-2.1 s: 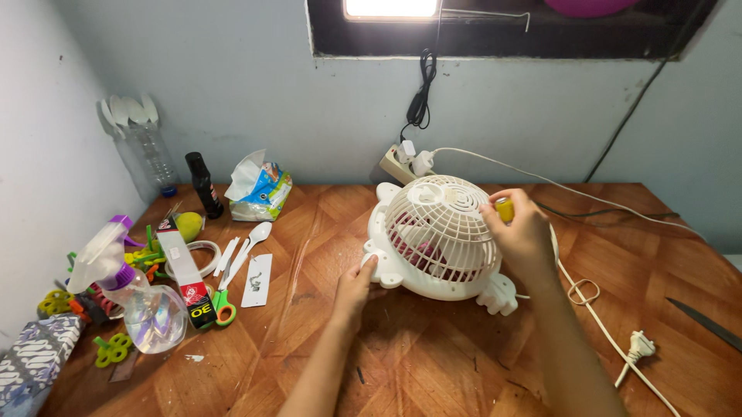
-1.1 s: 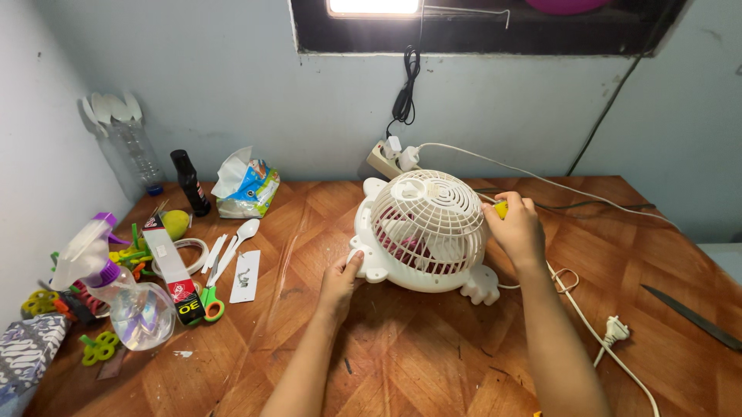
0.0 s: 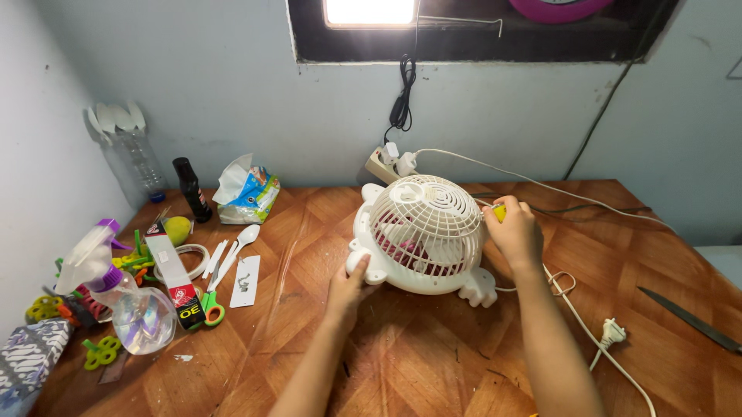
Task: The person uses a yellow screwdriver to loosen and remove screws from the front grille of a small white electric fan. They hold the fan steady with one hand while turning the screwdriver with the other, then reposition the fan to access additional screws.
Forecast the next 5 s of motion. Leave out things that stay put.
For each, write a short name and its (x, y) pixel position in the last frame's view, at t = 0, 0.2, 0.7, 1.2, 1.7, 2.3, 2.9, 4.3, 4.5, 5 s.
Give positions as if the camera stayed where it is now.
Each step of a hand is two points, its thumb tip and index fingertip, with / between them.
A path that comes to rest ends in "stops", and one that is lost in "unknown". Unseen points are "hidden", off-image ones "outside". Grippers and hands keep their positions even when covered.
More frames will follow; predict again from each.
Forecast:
small white electric fan: (422, 236) (420, 238) (416, 217) (427, 204) (434, 215) (435, 213) (434, 210) stops
yellow screwdriver: (499, 214) (499, 216) (508, 223) (490, 256) (465, 277) (463, 281) (510, 231) stops
left hand: (363, 258)/(370, 257) (369, 260)/(371, 256) (358, 215)/(354, 212) (378, 169)/(370, 155) (386, 179)/(384, 159) (382, 186)/(373, 176) (421, 242)/(366, 208) (420, 224)/(373, 191) stops
right hand: (485, 208)/(498, 204) (485, 212)/(497, 208) (489, 221)/(502, 217) (473, 266)/(480, 258) (449, 285)/(456, 268) (445, 289)/(453, 269) (496, 217)/(500, 201) (486, 213)/(498, 215) stops

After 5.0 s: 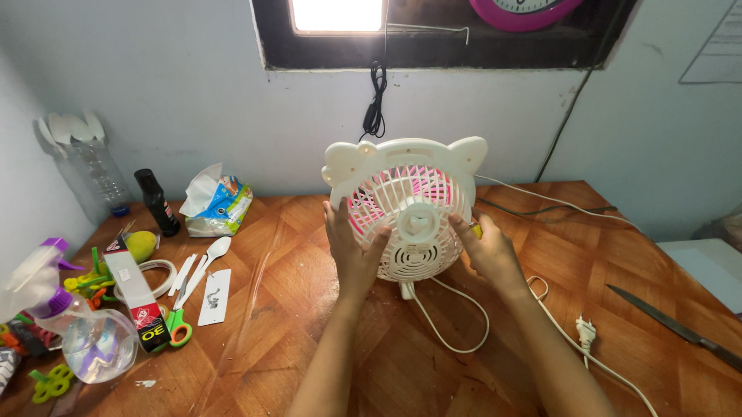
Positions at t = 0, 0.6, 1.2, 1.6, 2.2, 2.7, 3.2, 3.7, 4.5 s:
small white electric fan: (406, 212) (406, 212) (409, 217) (409, 222) (407, 227) (408, 231) (409, 234) (388, 237) (384, 231)
yellow screwdriver: (477, 232) (479, 231) (489, 231) (490, 234) (499, 225) (504, 225) (479, 253) (464, 225) (496, 214)
left hand: (389, 230)/(342, 196) (367, 226)/(344, 194) (338, 218)/(334, 199) (345, 217)/(330, 201) (347, 224)/(337, 214) (346, 225)/(342, 215) (339, 217)/(346, 216) (315, 218)/(329, 228) (305, 205)/(315, 204)
right hand: (453, 218)/(467, 215) (455, 219)/(470, 218) (457, 228)/(471, 213) (455, 239)/(467, 217) (467, 221)/(475, 214) (476, 220)/(496, 209) (439, 264)/(472, 212) (427, 230)/(452, 194) (474, 192)/(494, 177)

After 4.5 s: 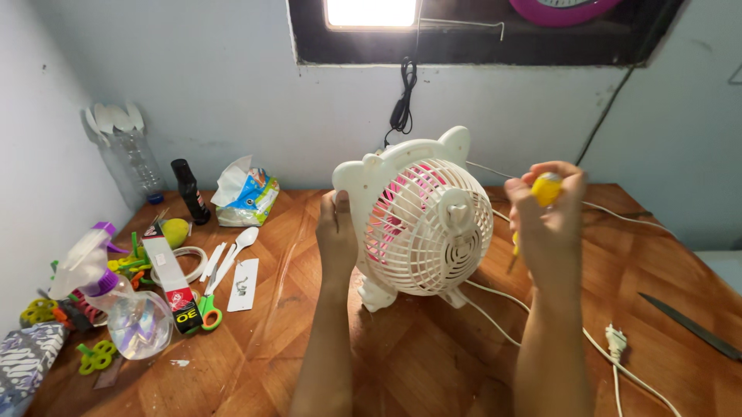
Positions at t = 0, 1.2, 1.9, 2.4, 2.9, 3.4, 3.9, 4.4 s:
small white electric fan: (415, 222) (399, 223) (405, 227) stops
yellow screwdriver: (534, 206) (427, 172) (422, 179) (422, 180) (419, 180) (417, 183) stops
left hand: (341, 194)/(349, 193) (336, 189)/(348, 179) (338, 189)/(343, 179) (345, 189)/(332, 172) (348, 191)/(332, 165) (362, 192)/(338, 164) (363, 192)/(328, 165) (363, 191)/(327, 167)
right hand: (513, 184)/(533, 170) (434, 176)/(455, 155) (432, 184)/(451, 158) (431, 184)/(449, 160) (426, 185)/(444, 162) (422, 188)/(440, 165) (418, 190)/(435, 167) (413, 193)/(430, 170)

